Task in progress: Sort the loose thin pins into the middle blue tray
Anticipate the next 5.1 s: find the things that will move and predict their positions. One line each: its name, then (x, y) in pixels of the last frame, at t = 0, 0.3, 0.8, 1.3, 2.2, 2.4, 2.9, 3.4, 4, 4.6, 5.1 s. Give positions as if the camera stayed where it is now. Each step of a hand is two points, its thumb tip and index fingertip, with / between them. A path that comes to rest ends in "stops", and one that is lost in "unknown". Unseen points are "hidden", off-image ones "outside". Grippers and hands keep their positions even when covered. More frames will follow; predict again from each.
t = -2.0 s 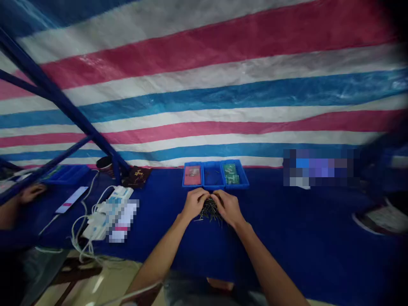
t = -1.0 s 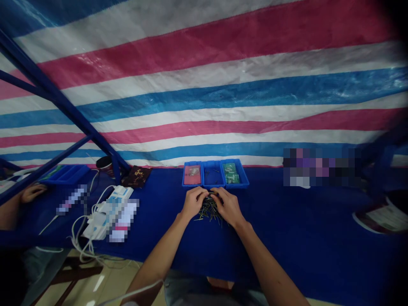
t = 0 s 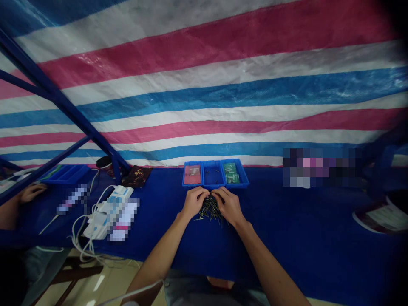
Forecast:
thin metal pin: (210, 193) (211, 193) (212, 194) (211, 192) (212, 194) (213, 194) (212, 194) (214, 196) (222, 194) (219, 196) (215, 191)
left hand: (208, 192)/(210, 196) (209, 192)/(211, 197) (210, 193)/(212, 196) (209, 192)/(210, 195) (210, 194)/(213, 196) (210, 194)/(213, 196) (209, 193)/(212, 195) (211, 195)/(213, 196) (206, 178)/(206, 175) (205, 189)/(207, 187) (208, 192)/(209, 187)
right hand: (215, 194)/(210, 193) (215, 194)/(211, 195) (215, 193)/(218, 203) (216, 193)/(212, 193) (216, 193)/(214, 198) (216, 193)/(217, 202) (216, 193)/(212, 195) (217, 192)/(220, 203) (225, 188)/(223, 194) (218, 196)/(219, 198) (217, 192)/(217, 194)

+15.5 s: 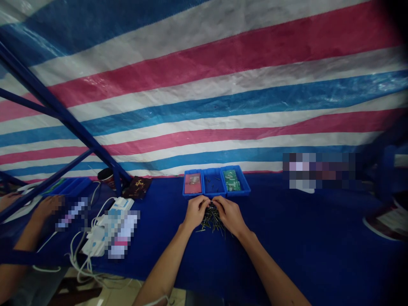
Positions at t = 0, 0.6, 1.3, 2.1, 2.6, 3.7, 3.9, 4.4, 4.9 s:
thin metal pin: (211, 200) (211, 200) (211, 200) (213, 200) (221, 185) (213, 179) stops
thin metal pin: hidden hidden hidden hidden hidden (226, 212) (226, 209) (213, 201) (213, 203)
right hand: (216, 202)/(211, 203) (216, 202)/(212, 203) (216, 202)/(213, 205) (218, 200)/(216, 206) (227, 189)/(224, 184) (229, 210)/(230, 214) (229, 208)/(230, 212) (217, 199)/(216, 204) (216, 204)/(213, 204)

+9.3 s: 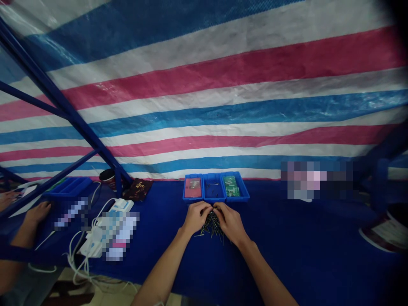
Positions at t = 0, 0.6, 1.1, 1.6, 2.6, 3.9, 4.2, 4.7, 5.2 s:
thin metal pin: (213, 207) (213, 207) (215, 207) (214, 207) (216, 207) (213, 186) stops
thin metal pin: hidden hidden hidden hidden hidden (227, 214) (221, 213) (214, 209) (214, 209)
right hand: (217, 209)/(213, 209) (218, 208)/(213, 209) (218, 207)/(219, 215) (219, 209)/(214, 207) (222, 207)/(222, 215) (229, 212)/(230, 215) (225, 209)/(227, 211) (217, 210)/(215, 211) (218, 210)/(212, 210)

